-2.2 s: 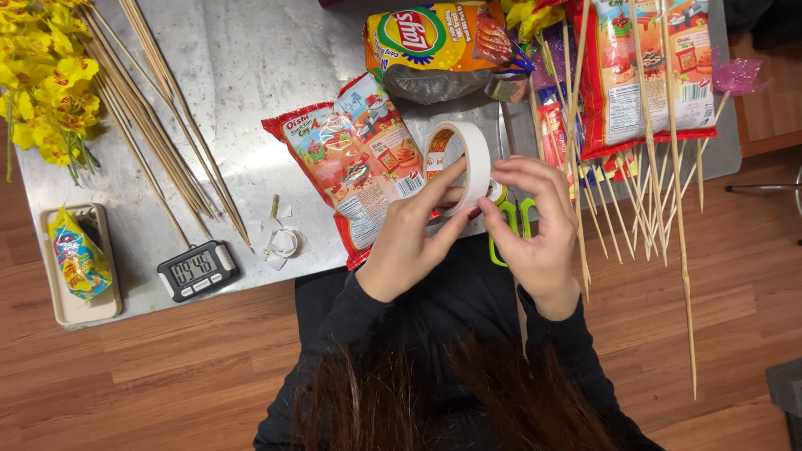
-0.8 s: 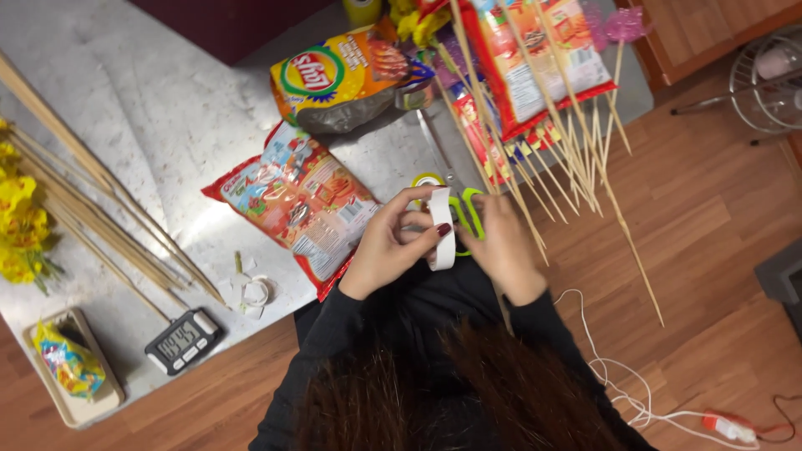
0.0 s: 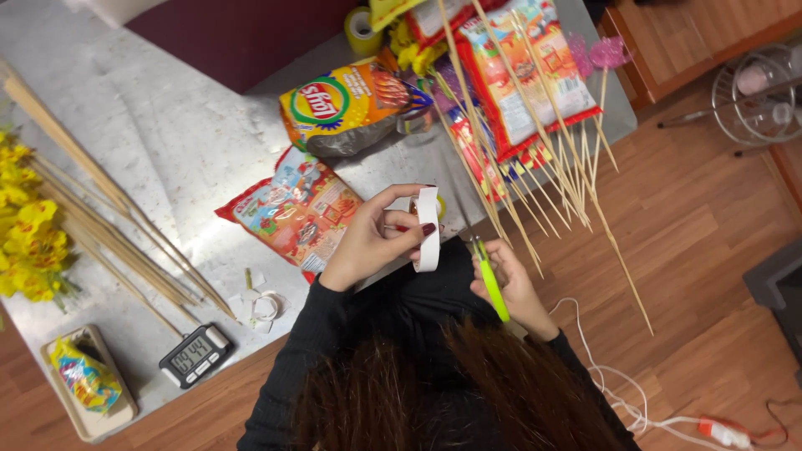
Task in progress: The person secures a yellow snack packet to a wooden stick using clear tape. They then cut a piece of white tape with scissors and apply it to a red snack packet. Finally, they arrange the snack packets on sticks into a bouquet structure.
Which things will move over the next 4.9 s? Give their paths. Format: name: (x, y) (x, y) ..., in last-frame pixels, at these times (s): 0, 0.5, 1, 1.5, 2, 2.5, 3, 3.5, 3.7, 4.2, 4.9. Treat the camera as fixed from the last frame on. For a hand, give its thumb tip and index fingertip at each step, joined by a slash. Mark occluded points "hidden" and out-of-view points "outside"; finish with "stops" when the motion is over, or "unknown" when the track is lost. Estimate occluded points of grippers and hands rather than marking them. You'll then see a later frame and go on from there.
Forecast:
white tape roll: (426, 229) (315, 261) (276, 307) (268, 303) (266, 297) (274, 296) (282, 278) (332, 274) (336, 277) (343, 271) (344, 278)
green-handled scissors: (476, 244) (416, 221) (393, 241) (385, 234) (387, 225) (402, 217) (396, 203) (319, 173) (318, 174) (301, 167) (312, 162)
small white tape piece: hidden hidden hidden hidden hidden hidden (209, 229) (271, 234) (276, 233) (273, 215) (283, 213)
left hand: (430, 231)/(428, 191) (316, 261)/(304, 214) (277, 307)/(268, 260) (264, 295)/(261, 251) (264, 289)/(259, 243) (268, 288)/(263, 242) (259, 275)/(229, 225) (303, 271)/(288, 231) (309, 269)/(292, 228) (321, 262)/(306, 230) (325, 257)/(286, 201)
right hand: (468, 284)/(478, 255) (410, 256)/(414, 239) (403, 278)/(411, 259) (393, 270)/(401, 252) (395, 259)/(403, 246) (435, 268)/(414, 231) (421, 254)/(409, 222) (301, 223)/(307, 199) (303, 222)/(308, 200) (295, 203)/(293, 179) (300, 204)/(305, 184)

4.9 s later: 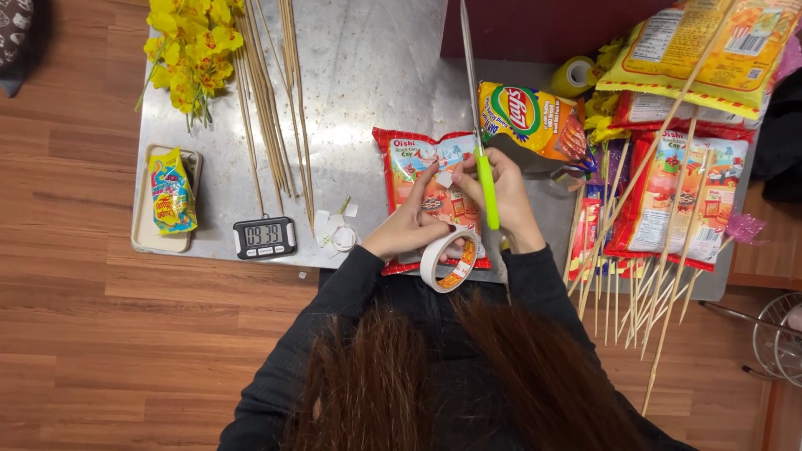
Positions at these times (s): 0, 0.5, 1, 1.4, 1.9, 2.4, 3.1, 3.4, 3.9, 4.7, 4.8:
white tape roll: (449, 261) (445, 264) (445, 265) (443, 264) (443, 265) (445, 264) (461, 254) (472, 210) (486, 213) (443, 207) (434, 204)
green-handled scissors: (480, 150) (465, 135) (452, 134) (451, 134) (449, 136) (448, 144) (490, 150) (534, 169) (523, 159) (540, 205) (544, 209)
small white tape piece: (445, 178) (446, 170) (448, 163) (448, 162) hidden hidden (469, 161) stops
left hand: (451, 234)/(442, 167) (444, 240)/(452, 190) (444, 241)/(452, 192) (445, 241)/(453, 191) (447, 242)/(448, 178) (449, 240)/(430, 167) (461, 257)/(452, 176) (475, 229)/(468, 161) (491, 229)/(493, 173) (449, 200)/(454, 158) (439, 193)/(444, 153)
right hand: (452, 177)/(465, 164) (450, 166)/(458, 150) (444, 166)/(456, 152) (446, 166)/(459, 150) (446, 165)/(459, 148) (448, 169)/(460, 157) (472, 158)/(484, 154) (499, 189)/(518, 183) (497, 187)/(516, 176) (525, 252)/(536, 211) (537, 260)/(546, 222)

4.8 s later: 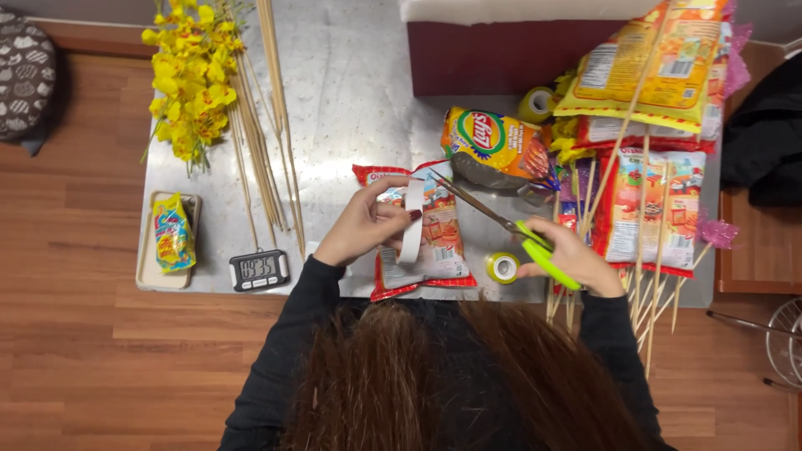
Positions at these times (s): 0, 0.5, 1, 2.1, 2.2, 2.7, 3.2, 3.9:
white tape roll: (409, 229) (404, 244) (404, 248) (403, 252) (401, 253) (438, 266) (441, 271) (425, 278)
green-handled scissors: (515, 228) (517, 240) (514, 241) (504, 250) (503, 250) (480, 186) (483, 184) (441, 192)
small white tape piece: hidden hidden hidden (416, 195) (414, 192) (430, 203) (441, 205) (425, 223)
left hand: (412, 219)/(415, 182) (410, 231)/(419, 198) (413, 236)/(421, 203) (416, 235)/(415, 192) (415, 234)/(414, 187) (432, 243)/(425, 203) (445, 254)/(437, 211) (420, 255)/(420, 236)
right hand: (513, 276)/(518, 239) (523, 278)/(520, 251) (517, 275)/(515, 252) (508, 300)/(504, 263) (508, 300)/(505, 264) (447, 213)/(464, 199) (450, 205)/(467, 198) (429, 219)/(438, 203)

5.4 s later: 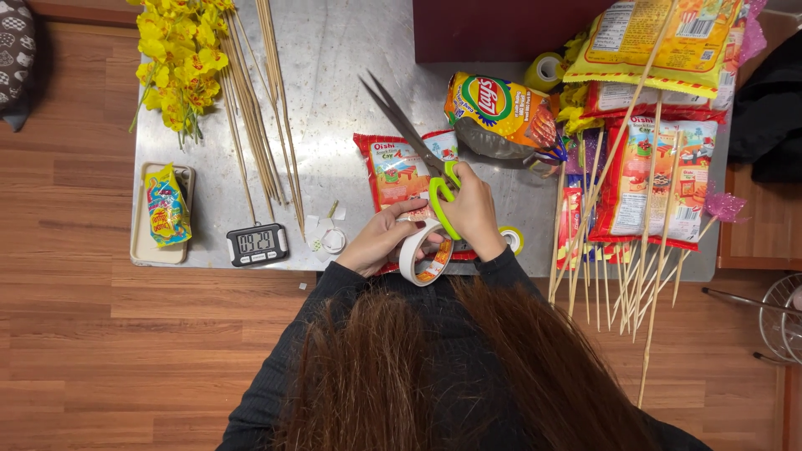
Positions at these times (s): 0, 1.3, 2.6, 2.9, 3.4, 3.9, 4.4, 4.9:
white tape roll: (426, 253) (425, 202) (390, 207) (393, 213) (392, 214) (393, 214) (398, 214) (469, 195)
green-handled scissors: (439, 170) (472, 160) (509, 218) (499, 222) (497, 221) (497, 220) (500, 225) (548, 243)
small white tape piece: hidden hidden hidden hidden hidden hidden (415, 163) (482, 142)
left hand: (424, 228)/(426, 206) (427, 216)/(431, 165) (397, 200)/(398, 161) (403, 203)/(407, 169) (399, 205)/(403, 171) (399, 204)/(404, 172) (411, 206)/(415, 159) (473, 212)/(475, 141)
right hand: (433, 200)/(446, 182) (449, 186)/(461, 172) (508, 246)/(506, 233) (504, 251)/(500, 236) (502, 249)/(497, 234) (502, 248)/(497, 234) (507, 283)/(496, 239) (532, 285)/(546, 258)

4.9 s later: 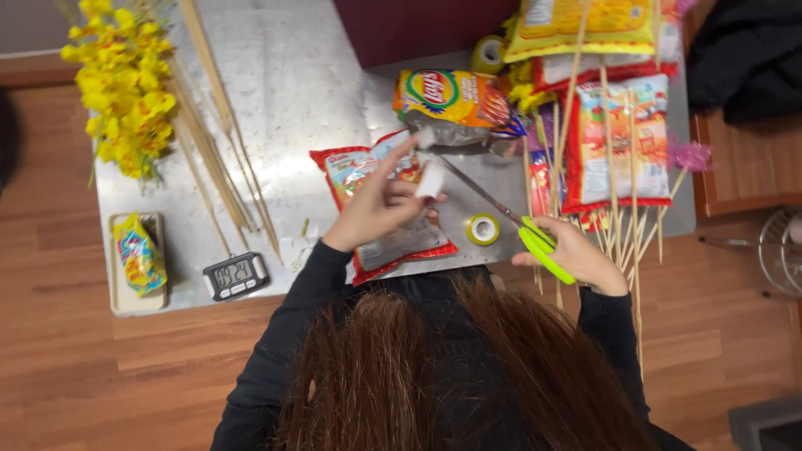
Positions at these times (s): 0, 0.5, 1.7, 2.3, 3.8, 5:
white tape roll: (427, 190) (479, 194) (470, 193) stops
green-handled scissors: (520, 223) (519, 227) (502, 217) stops
small white tape piece: (425, 137) hidden (435, 187) (411, 203) (415, 225) hidden
left hand: (429, 207)/(419, 137) (484, 220)/(532, 182) (405, 196)/(428, 188) (403, 238)/(400, 207) (392, 227)/(390, 197) (435, 210)/(446, 183)
right hand: (510, 267)/(521, 238) (508, 259)/(526, 250) (445, 194)/(444, 192) (422, 198)/(421, 198) (401, 232)/(409, 224) (441, 211)/(434, 203)

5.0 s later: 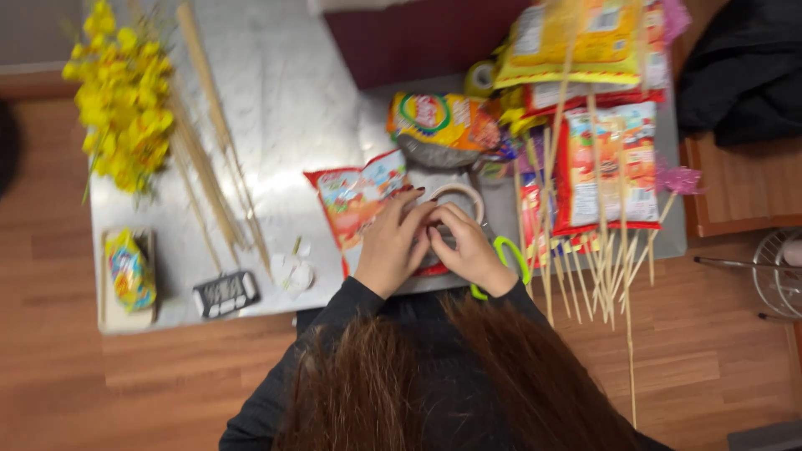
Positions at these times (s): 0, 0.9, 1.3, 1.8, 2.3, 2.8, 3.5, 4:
yellow snack packet on a wooden stick: (571, 38) outside outside (623, 62) (537, 158) (457, 209) (424, 246) (428, 242)
left hand: (423, 230)/(434, 205) (572, 86)/(582, 32) (582, 65)/(589, 7) (618, 79)/(628, 31) (545, 160)/(556, 110) (456, 227)/(455, 198) (423, 262)/(399, 234) (424, 265)/(404, 224)
right hand: (429, 231)/(422, 224) (612, 16)/outside (624, 10)/outside (662, 103)/(685, 77) (585, 192)/(594, 168) (511, 240)/(513, 213) (482, 262)/(481, 238) (482, 268)/(480, 244)

